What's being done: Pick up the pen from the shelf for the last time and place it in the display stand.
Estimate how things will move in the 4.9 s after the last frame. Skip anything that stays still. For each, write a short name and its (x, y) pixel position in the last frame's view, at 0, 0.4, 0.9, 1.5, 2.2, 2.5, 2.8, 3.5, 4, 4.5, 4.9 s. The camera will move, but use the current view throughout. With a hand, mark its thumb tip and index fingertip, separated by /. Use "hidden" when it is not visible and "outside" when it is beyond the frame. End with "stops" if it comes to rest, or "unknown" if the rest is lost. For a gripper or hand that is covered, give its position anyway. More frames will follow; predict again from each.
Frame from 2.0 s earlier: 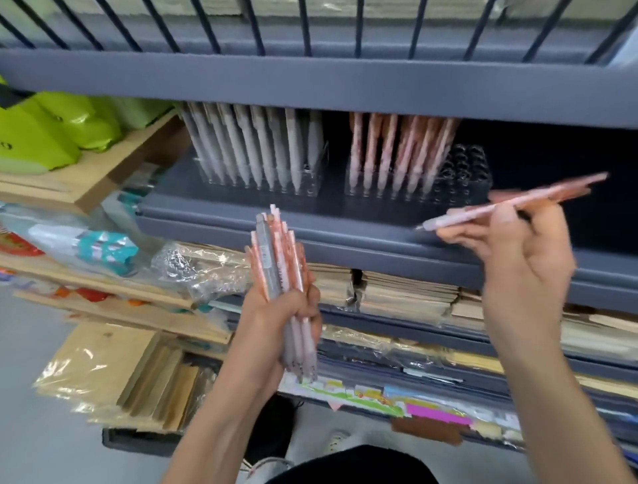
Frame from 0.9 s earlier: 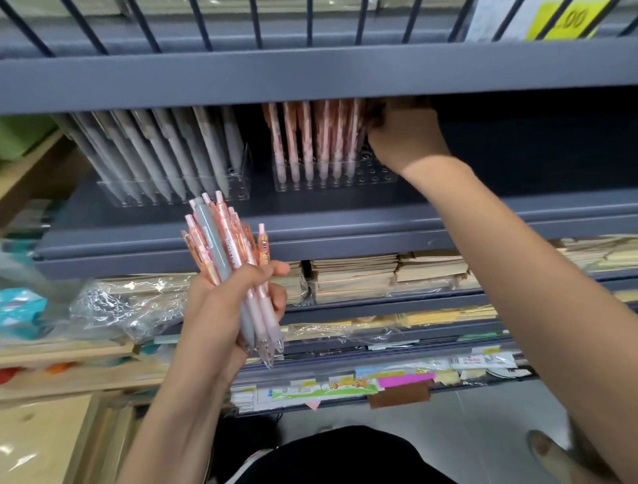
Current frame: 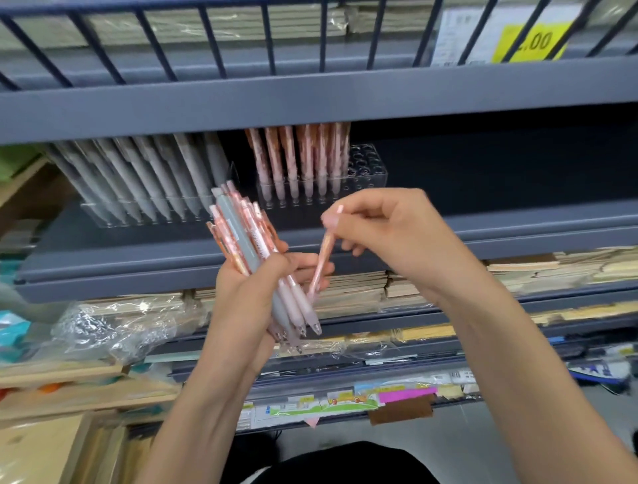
bunch of pens: (261, 261) (245, 264) (242, 259) (255, 254) (244, 246) (244, 249) (247, 255) (255, 261) (260, 277) (263, 284) (304, 277)
pink pen: (324, 254) (407, 138) hidden hidden hidden hidden hidden hidden hidden hidden hidden
pink pen: hidden hidden hidden hidden (366, 184) (393, 144) (369, 135) (351, 155) hidden hidden hidden
pink pen: hidden hidden hidden hidden hidden hidden hidden (289, 240) (309, 261) (449, 159) (398, 125)
pink pen: hidden hidden hidden hidden hidden hidden hidden hidden (287, 243) (286, 247) (323, 241)
gray pen: (247, 250) (233, 251) (230, 252) (247, 245) (234, 239) (230, 240) (241, 251) (253, 256) (264, 277) (267, 284) (309, 279)
left hand: (301, 260)/(287, 251) (278, 260)/(266, 251) (274, 246)/(265, 246) (287, 252)/(290, 249) (277, 243)/(282, 251) (273, 240)/(284, 251) (274, 244)/(288, 252) (282, 252)/(281, 248) (294, 273)/(288, 272) (294, 269)/(290, 262) (332, 263)/(328, 257)
right hand: (326, 221)/(324, 226) (455, 127)/(441, 122) (372, 110)/(365, 114) (332, 166)/(325, 168) (406, 154)/(411, 159) (432, 121)/(441, 117) (386, 103)/(399, 100) (347, 103)/(355, 85) (328, 223)/(323, 236) (475, 149)/(470, 153) (423, 123)/(414, 119)

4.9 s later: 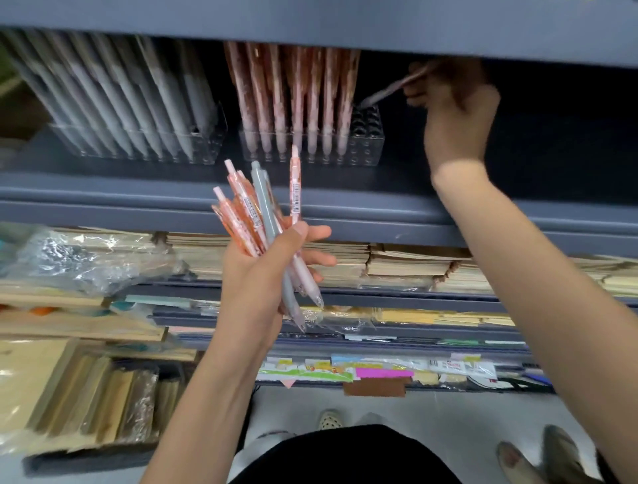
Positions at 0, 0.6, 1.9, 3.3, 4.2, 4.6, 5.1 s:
bunch of pens: (269, 234) (289, 245) (249, 238) (294, 243) (263, 246) (262, 246) (271, 245)
pink pen: (404, 82) (360, 96) hidden hidden hidden hidden hidden
pink pen: (295, 200) (324, 208) (377, 85) hidden hidden hidden hidden
pink pen: hidden hidden hidden (332, 245) (412, 93) (366, 97) hidden
pink pen: hidden hidden hidden hidden (271, 219) (277, 221) (294, 224)
gray pen: (274, 237) (290, 244) (251, 235) (301, 241) (264, 238) (263, 241) (275, 242)
left hand: (301, 224)/(299, 217) (318, 234)/(325, 229) (288, 225)/(291, 231) (334, 236)/(340, 232) (289, 229)/(297, 235) (296, 234)/(286, 238) (309, 236)/(305, 238)
right hand: (433, 83)/(423, 76) (369, 59)/(364, 56) (421, 63)/(394, 72) (339, 198)/(333, 206) (449, 89)/(442, 74) (374, 55)/(375, 30) (379, 71)/(382, 89)

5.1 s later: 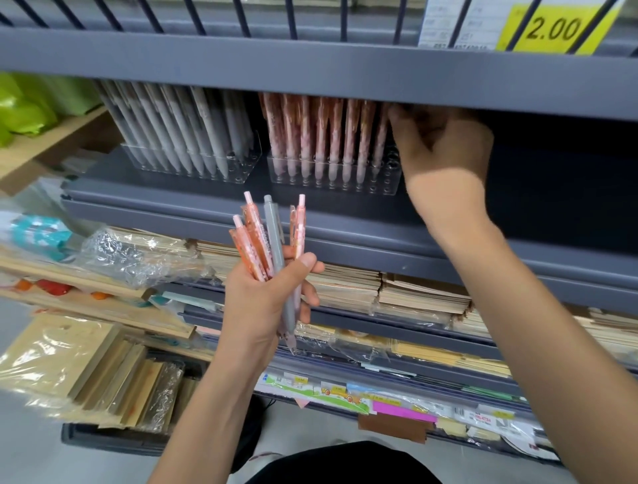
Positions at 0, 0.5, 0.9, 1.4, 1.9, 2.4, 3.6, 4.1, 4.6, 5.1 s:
bunch of pens: (275, 261) (292, 261) (287, 262) (283, 264) (287, 268) (280, 266) (152, 272) (139, 283) (135, 290) (238, 287)
pink pen: (299, 245) (346, 226) (430, 129) (383, 140) (381, 140) (381, 140) hidden hidden hidden hidden
gray pen: (279, 259) (303, 259) (298, 257) (297, 260) (308, 258) (311, 255) (221, 130) (216, 132) (216, 132) hidden
pink pen: hidden hidden hidden hidden hidden (286, 230) (169, 250) (159, 256) (165, 261) (307, 232)
left hand: (312, 257)/(306, 259) (328, 248)/(328, 256) (302, 238)/(302, 263) (295, 252)/(304, 271) (305, 252)/(317, 270) (306, 252)/(321, 267) (159, 253)/(191, 273) (149, 262)/(175, 277) (162, 269)/(171, 284) (262, 262)/(272, 265)
right hand: (392, 111)/(397, 127) (352, 195)/(349, 202) (487, 114)/(483, 110) (395, 109)/(386, 113) (408, 116)/(395, 121) (312, 215)/(316, 217) (221, 79)/(247, 90) (218, 94)/(236, 99) (213, 173)/(210, 177) (323, 202)/(313, 211)

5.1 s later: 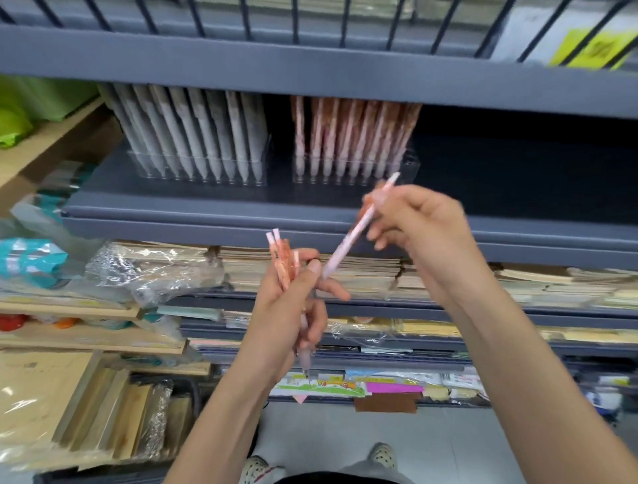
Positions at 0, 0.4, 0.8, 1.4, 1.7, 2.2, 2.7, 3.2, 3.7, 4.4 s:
bunch of pens: (290, 287) (332, 283) (337, 280) (338, 277) (346, 274) (382, 268) (371, 279) (370, 275) (362, 292) (357, 279)
pink pen: (359, 228) (491, 128) (428, 123) (406, 135) hidden hidden hidden hidden hidden hidden
pink pen: hidden hidden hidden (347, 282) (361, 270) (401, 266) (414, 240) (477, 157) (427, 129) (415, 138)
pink pen: hidden hidden hidden hidden hidden hidden hidden hidden (368, 286) (366, 273)
pink pen: hidden hidden hidden hidden hidden hidden hidden hidden (355, 281) (344, 264)
left hand: (314, 260)/(318, 262) (347, 257)/(347, 257) (357, 254)/(364, 263) (352, 248)/(370, 252) (367, 251)/(372, 235) (410, 249)/(424, 238) (396, 264)/(414, 285) (384, 249)/(386, 293) (359, 275)/(380, 284) (352, 271)/(370, 280)
right hand: (373, 198)/(362, 208) (516, 136)/(519, 127) (462, 114)/(440, 120) (423, 103)/(410, 104) (450, 138)/(445, 145) (407, 224)/(408, 229) (424, 205)/(427, 204) (498, 159)/(506, 144) (465, 129)/(449, 122) (443, 127)/(433, 132)

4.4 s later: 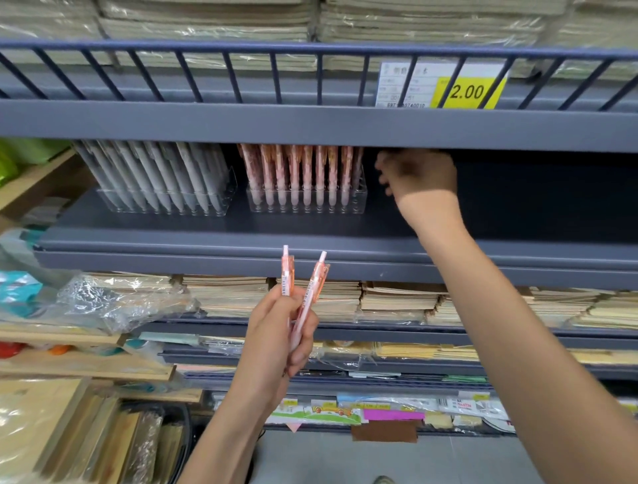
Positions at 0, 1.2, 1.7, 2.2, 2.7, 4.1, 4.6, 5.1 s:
pink pen: (309, 297) (386, 161) (360, 170) (361, 172) hidden hidden hidden hidden
pink pen: (286, 289) (313, 226) (305, 223) (291, 206) (371, 194) (365, 171) (363, 167) (359, 168)
left hand: (296, 296)/(309, 305) (312, 228)/(301, 246) (307, 225)/(298, 250) (281, 222)/(284, 217) (305, 235)/(309, 219) (252, 204)/(229, 162) (249, 181)/(251, 171) (249, 183)/(250, 180)
right hand: (382, 157)/(374, 162) (423, 158)/(411, 153) (374, 140)/(375, 128) (376, 164)/(366, 172) (385, 187)/(378, 176) (366, 172)/(385, 143) (361, 184)/(362, 180) (360, 183)/(363, 179)

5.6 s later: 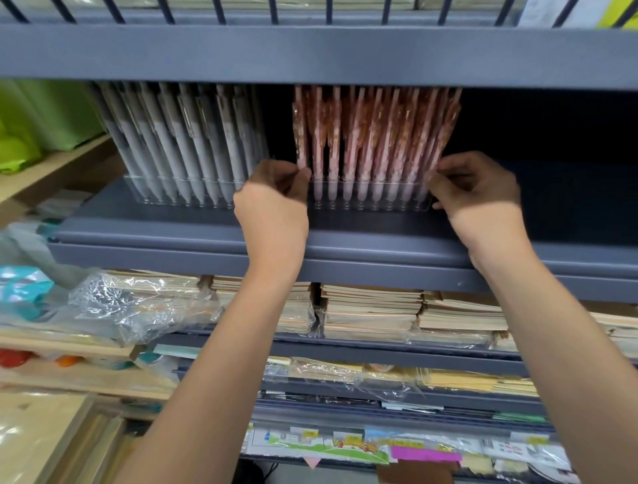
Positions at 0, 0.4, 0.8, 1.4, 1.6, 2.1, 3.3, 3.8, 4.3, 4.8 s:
pink pen: (439, 148) (449, 135) stops
left hand: (301, 167)/(296, 169) (309, 169)/(301, 171) (321, 168)/(313, 174) (312, 167)/(304, 168) (309, 168)/(304, 166) (316, 168)/(308, 175) (333, 157)/(331, 183) (340, 155)/(330, 165) (333, 166)/(329, 191) (333, 164)/(333, 176)
right hand: (429, 172)/(435, 169) (436, 162)/(454, 159) (415, 162)/(420, 171) (410, 161)/(420, 165) (411, 163)/(421, 167) (412, 164)/(422, 168) (392, 165)/(402, 158) (399, 166)/(408, 163) (398, 165)/(402, 164) (394, 162)/(404, 155)

